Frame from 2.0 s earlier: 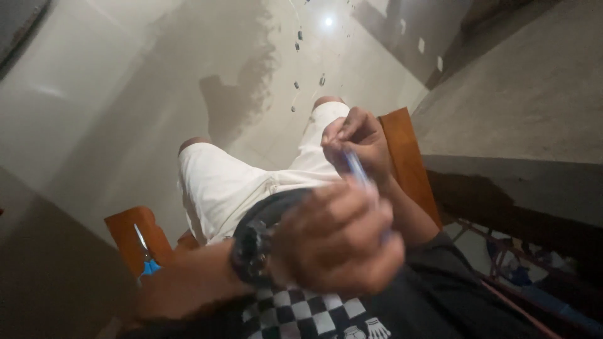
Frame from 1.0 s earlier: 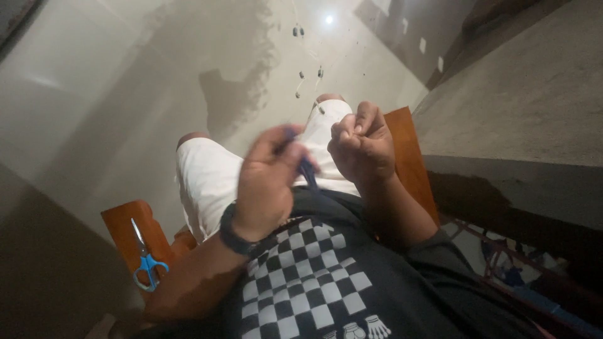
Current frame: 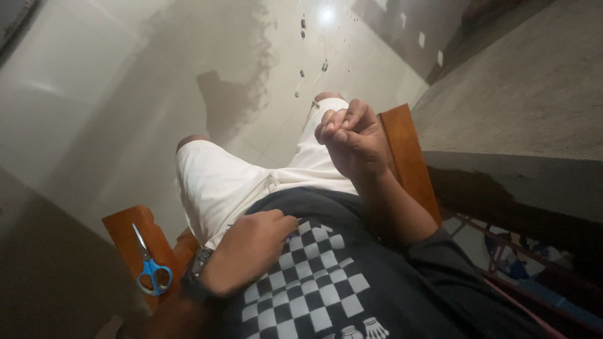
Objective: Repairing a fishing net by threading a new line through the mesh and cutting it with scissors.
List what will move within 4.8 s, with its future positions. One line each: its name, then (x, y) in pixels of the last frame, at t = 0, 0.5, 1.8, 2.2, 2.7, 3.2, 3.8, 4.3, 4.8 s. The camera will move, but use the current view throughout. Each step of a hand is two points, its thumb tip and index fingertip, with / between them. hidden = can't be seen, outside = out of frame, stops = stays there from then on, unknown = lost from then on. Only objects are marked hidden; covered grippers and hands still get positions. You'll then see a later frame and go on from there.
blue netting needle: (234, 213) (229, 223) (327, 134) (344, 135) (319, 229) (323, 200) (301, 201) (269, 203) (247, 229)
fishing net with small weights: (312, 62) (307, 62) (317, 67) (309, 70) (311, 66) (309, 66) (313, 64) (311, 61) (298, 62)
left hand: (286, 231)/(295, 232) (263, 226)/(266, 227) (340, 137)/(340, 115) (364, 148)/(360, 144) (321, 202)/(328, 181) (338, 168)/(321, 135) (328, 163)/(327, 150) (273, 214)/(266, 210) (254, 225)/(260, 210)
right hand: (338, 134)/(346, 130) (334, 132)/(345, 129) (364, 142)/(377, 134) (365, 124)/(357, 132) (360, 127)/(365, 124) (358, 127)/(363, 125) (359, 128)/(366, 121) (345, 125)/(355, 127) (322, 127)/(329, 126)

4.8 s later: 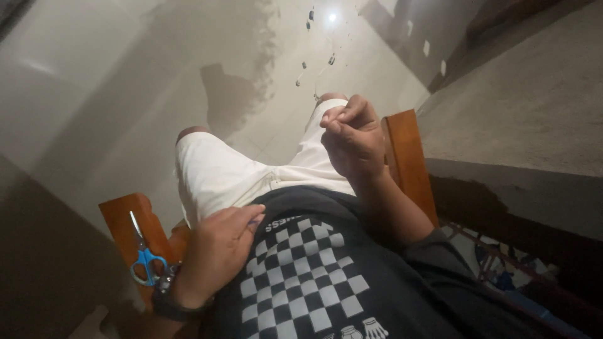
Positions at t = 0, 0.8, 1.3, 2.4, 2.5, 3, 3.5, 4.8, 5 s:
blue netting needle: (251, 224) (170, 285) hidden hidden hidden hidden hidden hidden hidden
fishing net with small weights: (317, 58) (298, 64) (299, 71) (309, 49) (308, 45) (303, 41) (308, 50) (310, 54) (301, 53)
left hand: (258, 220)/(265, 206) (209, 279)/(218, 274) (252, 245)/(263, 242) unknown
right hand: (335, 126)/(342, 125) (321, 132)/(330, 131) (299, 150)/(313, 142) (342, 103)/(342, 100) (343, 101)/(342, 97) (326, 96)/(324, 91) (312, 115)/(310, 118) (327, 128)/(322, 138) (314, 130)/(314, 141)

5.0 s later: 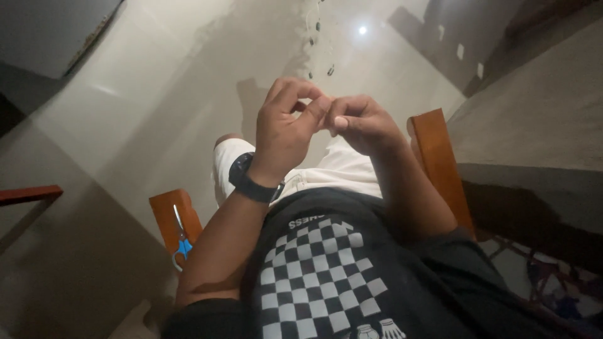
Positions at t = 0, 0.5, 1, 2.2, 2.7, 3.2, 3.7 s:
blue-handled scissors: (183, 242) (183, 242) (183, 242) (177, 237) (331, 112) (336, 107) (260, 159)
fishing net with small weights: (318, 52) (331, 52) (326, 56) (336, 52) (353, 49) (353, 48) (341, 50)
left hand: (326, 100)/(322, 101) (336, 102)/(331, 103) (239, 177)/(228, 167) (185, 250)/(172, 239) (317, 117)/(320, 105) (322, 113)/(324, 99) (261, 178)/(253, 154)
right hand: (333, 123)/(334, 133) (327, 141)/(323, 146) (358, 96)/(352, 107) (363, 79)/(366, 74) (384, 80)/(383, 74) (384, 83)/(384, 76) (382, 84)/(378, 80)

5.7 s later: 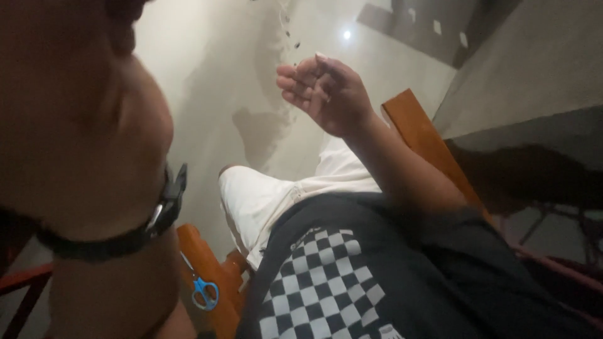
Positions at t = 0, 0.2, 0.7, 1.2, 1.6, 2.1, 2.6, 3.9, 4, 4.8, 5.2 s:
blue netting needle: hidden hidden hidden hidden (102, 48) (292, 107) (281, 113) (316, 144) (320, 142) (311, 147) (197, 212)
fishing net with small weights: (288, 33) (280, 46) (267, 46) (268, 41) (269, 49) (288, 39) (286, 28) (301, 64) (306, 67) (305, 69) (290, 86)
left hand: (82, 33)/(95, 20) (69, 92)/(76, 102) (63, 106)/(48, 86) (22, 57)/(84, 27) (21, 47)/(66, 40) (321, 120)/(304, 87) (306, 102)/(304, 109) (317, 121)/(317, 118) (319, 120)/(320, 117) (316, 126)/(315, 122) (222, 185)/(220, 184)
right hand: (318, 61)/(300, 75) (318, 55)/(288, 77) (286, 45)/(262, 70) (278, 65)/(269, 77) (284, 83)/(280, 89) (310, 91)/(308, 100) (327, 98)/(318, 97) (344, 118)/(332, 102) (342, 120)/(330, 103) (329, 119)/(317, 109) (244, 166)/(232, 165)

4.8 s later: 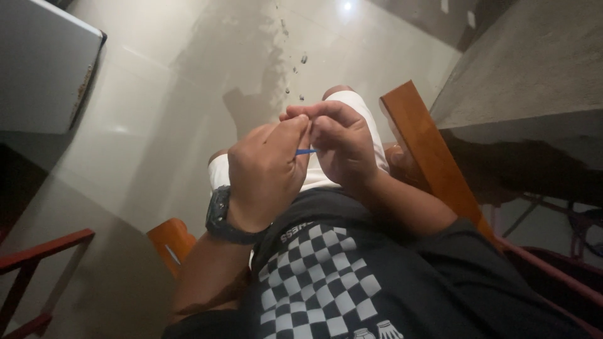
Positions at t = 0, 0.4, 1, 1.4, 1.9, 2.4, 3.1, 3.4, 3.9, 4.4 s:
blue netting needle: (301, 152) (175, 225) (17, 314) (84, 230) (178, 198) (190, 186) (199, 185) (230, 194) (231, 189) (231, 187)
fishing net with small weights: (294, 62) (278, 80) (208, 97) (228, 76) (262, 87) (236, 83) (260, 72) (244, 74) (255, 74) (248, 81)
left hand: (306, 128)/(305, 123) (203, 193)/(201, 191) (29, 279)/(27, 276) (142, 191)/(144, 194) (211, 162)/(213, 158) (223, 150)/(226, 154) (232, 160)/(229, 128) (268, 155)/(250, 132) (259, 150)/(259, 147) (267, 153)/(266, 148)
right hand: (322, 120)/(308, 109) (225, 175)/(212, 173) (121, 255)/(101, 254) (209, 142)/(198, 143) (250, 153)/(229, 147) (260, 135)/(255, 138) (276, 130)/(269, 132) (277, 132)/(271, 135) (276, 134)/(270, 136) (289, 132)/(280, 131)

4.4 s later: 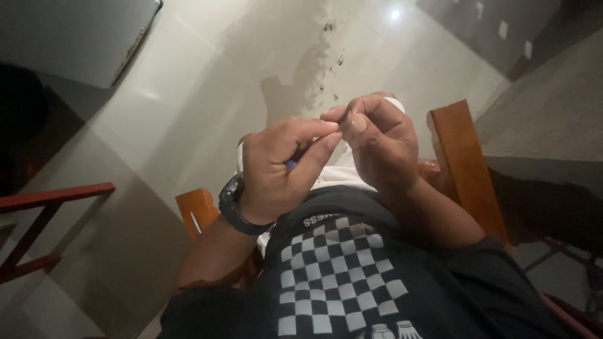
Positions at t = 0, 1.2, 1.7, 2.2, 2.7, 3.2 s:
blue netting needle: (290, 165) hidden (319, 139) (317, 154) (324, 158) (328, 158)
fishing net with small weights: (332, 62) outside (350, 18) (358, 26) (347, 30) (353, 36)
left hand: (334, 138)/(334, 133) (356, 139)/(356, 110) (358, 128)/(358, 107) (357, 131)/(361, 112) (352, 129)/(353, 121) (350, 119)/(344, 109)
right hand: (356, 122)/(347, 120) (377, 119)/(366, 117) (377, 110)/(372, 111) (376, 119)/(367, 118) (378, 115)/(373, 113) (398, 152)/(375, 103)

